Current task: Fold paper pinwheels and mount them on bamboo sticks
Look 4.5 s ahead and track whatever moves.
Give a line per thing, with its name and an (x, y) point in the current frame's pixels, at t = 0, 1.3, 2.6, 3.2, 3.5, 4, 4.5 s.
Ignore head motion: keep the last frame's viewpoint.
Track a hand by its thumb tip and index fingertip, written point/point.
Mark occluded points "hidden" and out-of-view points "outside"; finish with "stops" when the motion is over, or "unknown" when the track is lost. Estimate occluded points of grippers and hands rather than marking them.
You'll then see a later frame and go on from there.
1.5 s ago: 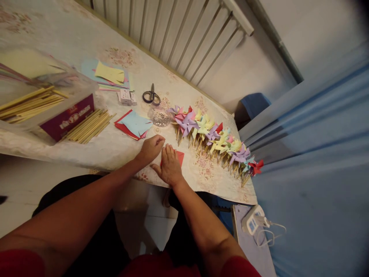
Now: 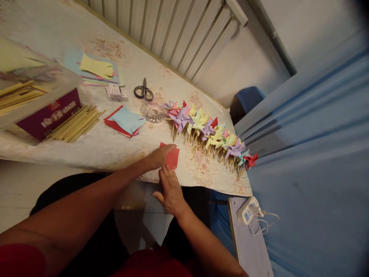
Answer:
red paper pinwheel square: (171, 156) (171, 156) (171, 156) (171, 156) (169, 158) (169, 150) (168, 144)
left hand: (168, 154)/(177, 148) (163, 153)/(165, 144) (156, 146)/(160, 144) (159, 145)/(162, 142) (168, 152)/(166, 143) (167, 146)/(165, 132) (167, 142)/(167, 139)
right hand: (152, 192)/(161, 169) (175, 164)/(181, 154) (184, 164)/(182, 158) (184, 164)/(182, 158) (184, 164)/(183, 157) (185, 155)/(186, 151) (172, 145)/(172, 145)

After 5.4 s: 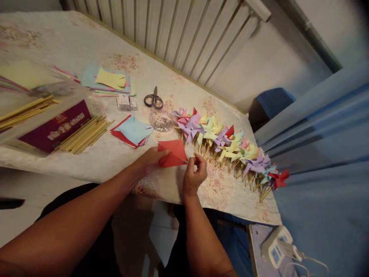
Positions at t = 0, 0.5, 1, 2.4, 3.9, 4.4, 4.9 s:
red paper pinwheel square: (172, 153) (170, 146) (173, 147) (177, 151) (175, 161) (177, 166) (181, 158)
left hand: (173, 152)/(173, 154) (169, 148)/(170, 145) (173, 152)/(172, 154) (177, 156)/(172, 160) (171, 167)/(169, 167) (170, 170)/(171, 169) (177, 159)/(178, 157)
right hand: (192, 159)/(193, 155) (177, 163)/(172, 154) (177, 159)/(174, 156) (180, 158)/(178, 162) (178, 162)/(177, 161) unknown

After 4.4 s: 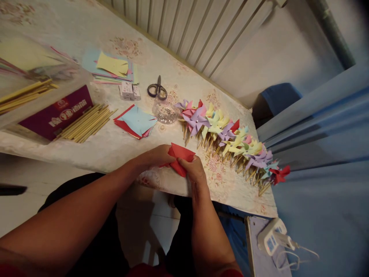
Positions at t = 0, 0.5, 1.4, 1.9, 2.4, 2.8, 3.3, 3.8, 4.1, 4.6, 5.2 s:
red paper pinwheel square: (180, 158) (185, 151) (184, 150) (176, 143) (173, 140) (174, 141) (177, 143) stops
left hand: (174, 162)/(175, 161) (182, 151)/(183, 150) (184, 152)/(181, 156) (177, 145)/(174, 149) (174, 142)/(168, 147) (175, 143)/(170, 150) (179, 147)/(176, 152) stops

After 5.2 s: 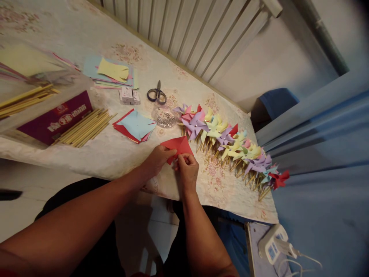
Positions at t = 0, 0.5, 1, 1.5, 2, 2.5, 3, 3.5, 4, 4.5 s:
red paper pinwheel square: (177, 148) (178, 156) (180, 163) (184, 157) (184, 154) (182, 154) (172, 144) (173, 146) (177, 148) (178, 150)
left hand: (178, 152)/(174, 157) (177, 159)/(175, 160) (177, 165)/(173, 167) (180, 152)/(180, 157) (184, 157)/(184, 156) (183, 155)/(183, 157) (171, 144)/(171, 143) (173, 147)/(170, 152) (178, 151)/(177, 154) (179, 152)/(180, 152)
right hand: (179, 155)/(179, 158) (187, 157)/(185, 157) (177, 163)/(177, 159) (182, 158)/(182, 153) (183, 154)/(183, 151) (183, 154)/(182, 152) (181, 160)/(177, 155) (175, 157)/(173, 158) (179, 154)/(178, 160) (179, 153)/(179, 160)

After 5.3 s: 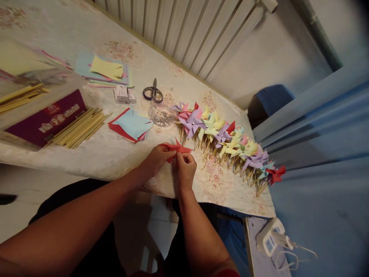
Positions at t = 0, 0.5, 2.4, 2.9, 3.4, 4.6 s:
red paper pinwheel square: (178, 150) (178, 150) (178, 162) (182, 154) (180, 154) (170, 145)
right hand: (178, 152)/(179, 160) (178, 153)/(179, 160) (176, 161)/(179, 161) (184, 153)/(185, 154) (180, 153)/(182, 156) (172, 158)/(170, 156)

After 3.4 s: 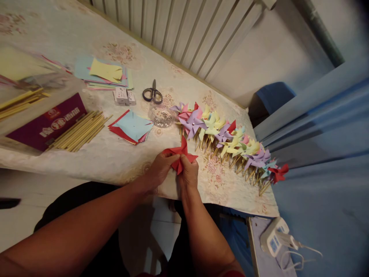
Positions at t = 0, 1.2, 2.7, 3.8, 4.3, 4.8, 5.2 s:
red paper pinwheel square: (181, 155) (170, 147) (176, 150) stops
left hand: (182, 157)/(182, 155) (170, 148)/(164, 154) (176, 153)/(176, 152) stops
right hand: (181, 154)/(183, 157) (173, 159)/(171, 158) (178, 155)/(177, 161) stops

